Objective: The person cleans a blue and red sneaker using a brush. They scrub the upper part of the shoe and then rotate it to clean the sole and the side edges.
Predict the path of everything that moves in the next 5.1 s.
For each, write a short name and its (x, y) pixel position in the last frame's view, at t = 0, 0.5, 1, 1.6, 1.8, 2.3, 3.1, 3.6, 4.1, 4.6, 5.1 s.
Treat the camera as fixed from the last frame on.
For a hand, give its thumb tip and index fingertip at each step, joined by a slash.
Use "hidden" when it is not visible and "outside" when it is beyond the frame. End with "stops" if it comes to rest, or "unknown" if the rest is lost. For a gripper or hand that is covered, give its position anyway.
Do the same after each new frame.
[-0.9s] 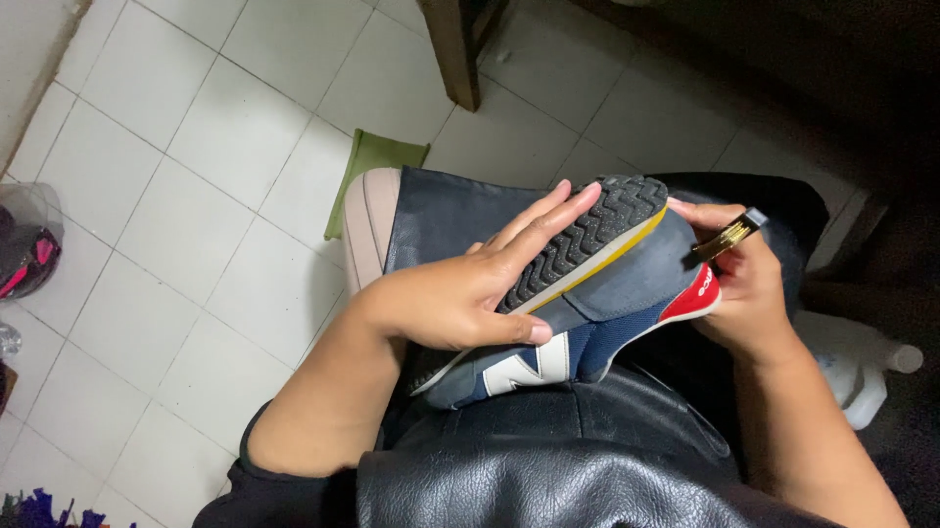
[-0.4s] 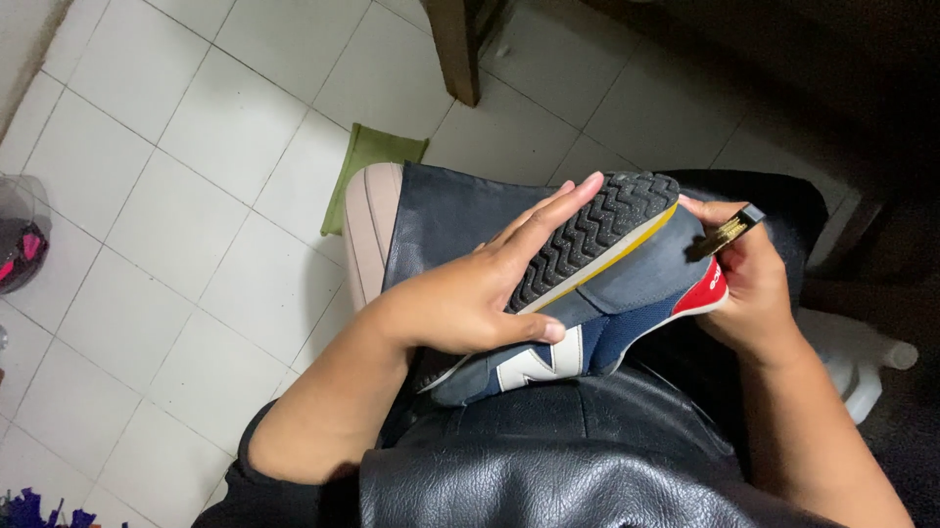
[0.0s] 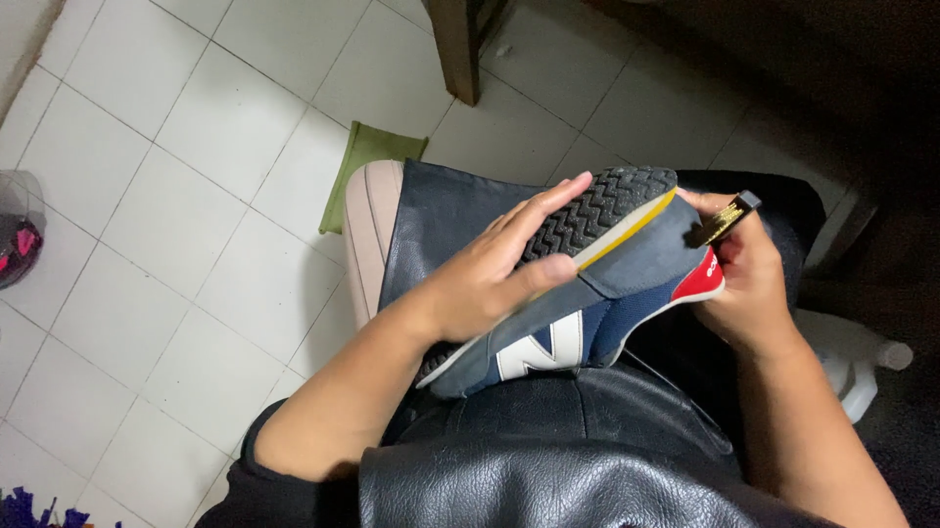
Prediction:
blue and red sneaker: (585, 285) (618, 261) (627, 258) (660, 279) (662, 286) (663, 290) (660, 290) (654, 289) (654, 287) (682, 285) (700, 281)
black-handled brass brush: (726, 221) (799, 151) (844, 231) (870, 233) (753, 304) (788, 275) (775, 293) (817, 256) (847, 257) (840, 283) (805, 320)
left hand: (572, 266)/(583, 179) (573, 314)/(602, 144) (614, 290)/(608, 160) (656, 330)/(647, 193) (664, 331)/(654, 191) (673, 330)/(651, 192) (667, 328)/(643, 188) (658, 323)/(636, 184) (659, 323)/(632, 184) (674, 347)/(642, 190) (671, 359)/(645, 195)
right hand: (659, 258)/(686, 198) (711, 198)/(735, 157) (819, 242)/(809, 227) (744, 266)/(769, 252) (673, 339)/(698, 316) (708, 302)/(731, 282) (698, 314)/(720, 297) (721, 284)/(752, 273) (740, 273)/(772, 268) (721, 318)/(748, 304) (702, 356)/(729, 332)

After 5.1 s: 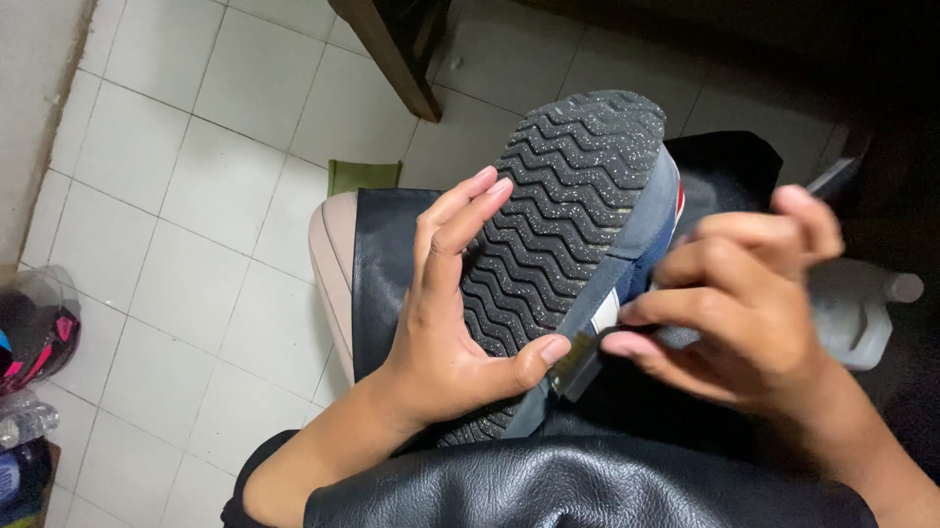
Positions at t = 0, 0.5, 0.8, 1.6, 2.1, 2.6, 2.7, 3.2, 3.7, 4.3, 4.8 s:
blue and red sneaker: (568, 264) (557, 264) (557, 262) (555, 266) (549, 268) (548, 269) (549, 270) (545, 278) (543, 278) (554, 273) (567, 274)
black-handled brass brush: (708, 279) (698, 256) (755, 239) (705, 252) (634, 277) (660, 241) (714, 184) (695, 192) (676, 238) (755, 182) (778, 192)
left hand: (560, 342)/(500, 193) (554, 330)/(493, 188) (555, 328)/(493, 186) (552, 315)/(496, 180) (551, 311)/(495, 181) (551, 312)/(484, 179) (550, 311)/(484, 177) (548, 300)/(489, 168) (550, 304)/(487, 167) (563, 322)/(493, 174) (562, 340)/(498, 183)
right hand: (620, 331)/(643, 303) (611, 300)/(636, 281) (649, 287)/(676, 264) (604, 305)/(634, 281) (568, 327)/(594, 304) (580, 295)/(613, 271) (618, 245)/(657, 219) (604, 255)/(642, 227) (593, 285)/(625, 256) (648, 232)/(690, 218) (679, 221)/(738, 198)

